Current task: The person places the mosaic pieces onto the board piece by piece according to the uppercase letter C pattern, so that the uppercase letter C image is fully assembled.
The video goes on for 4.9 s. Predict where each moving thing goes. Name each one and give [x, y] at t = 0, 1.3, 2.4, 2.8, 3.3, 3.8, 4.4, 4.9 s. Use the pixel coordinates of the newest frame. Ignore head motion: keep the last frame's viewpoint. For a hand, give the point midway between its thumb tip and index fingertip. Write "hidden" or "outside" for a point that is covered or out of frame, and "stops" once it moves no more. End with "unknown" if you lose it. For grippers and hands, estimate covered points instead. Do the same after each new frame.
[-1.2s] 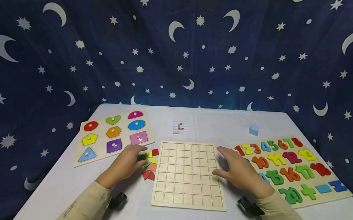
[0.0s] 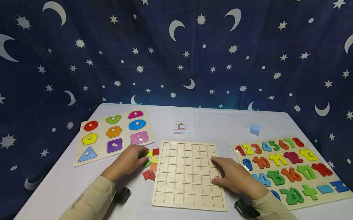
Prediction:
yellow quarter-circle tile: [150, 154] [150, 152] [152, 151] [155, 151] [165, 151] [173, 152] [178, 152] [180, 152]
left hand: [148, 157] [151, 154] [153, 153] [156, 152] [167, 152] [176, 153] [180, 154] [182, 154]

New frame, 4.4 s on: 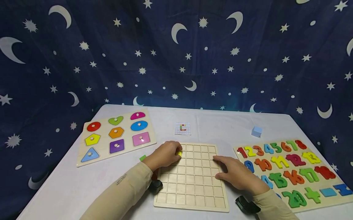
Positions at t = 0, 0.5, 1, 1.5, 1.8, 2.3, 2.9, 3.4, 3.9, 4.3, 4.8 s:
left hand: [181, 155] [183, 155] [185, 156] [185, 157] [182, 155] [169, 151] [157, 152] [155, 153] [157, 152] stops

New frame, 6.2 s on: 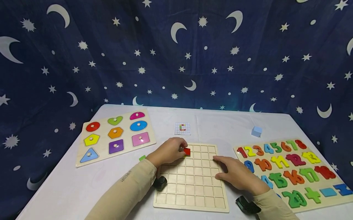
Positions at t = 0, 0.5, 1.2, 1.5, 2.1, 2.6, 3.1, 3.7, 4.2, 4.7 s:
left hand: [186, 151] [188, 154] [189, 155] [188, 154] [175, 150] [162, 150] [156, 156] [158, 161] [156, 159] [155, 158]

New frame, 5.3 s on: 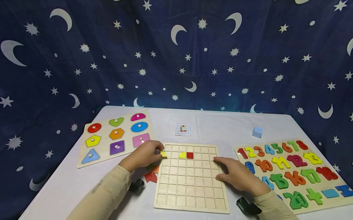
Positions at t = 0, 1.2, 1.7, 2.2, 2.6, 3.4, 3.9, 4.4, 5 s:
yellow quarter-circle tile: [164, 154] [190, 154] [195, 157] stops
left hand: [163, 154] [190, 154] [196, 156] [197, 156] [197, 156] [190, 152] [179, 151] [167, 152] [149, 155]

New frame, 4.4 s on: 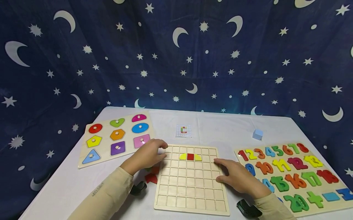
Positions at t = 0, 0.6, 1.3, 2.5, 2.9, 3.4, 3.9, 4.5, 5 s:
green square tile: [145, 161] [145, 161] [145, 161] [142, 158] [149, 157] [162, 155] [171, 159] [180, 161] [182, 163]
left hand: [168, 153] [150, 156] [144, 162] [142, 160] [147, 157] [160, 156] [171, 159] [179, 161] [181, 163]

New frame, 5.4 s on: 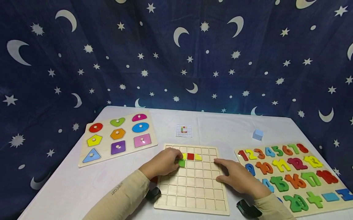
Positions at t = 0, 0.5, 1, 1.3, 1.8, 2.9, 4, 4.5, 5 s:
left hand: [181, 163] [181, 162] [182, 162] [182, 161] [176, 157] [151, 161] [148, 164] [147, 162] [154, 162]

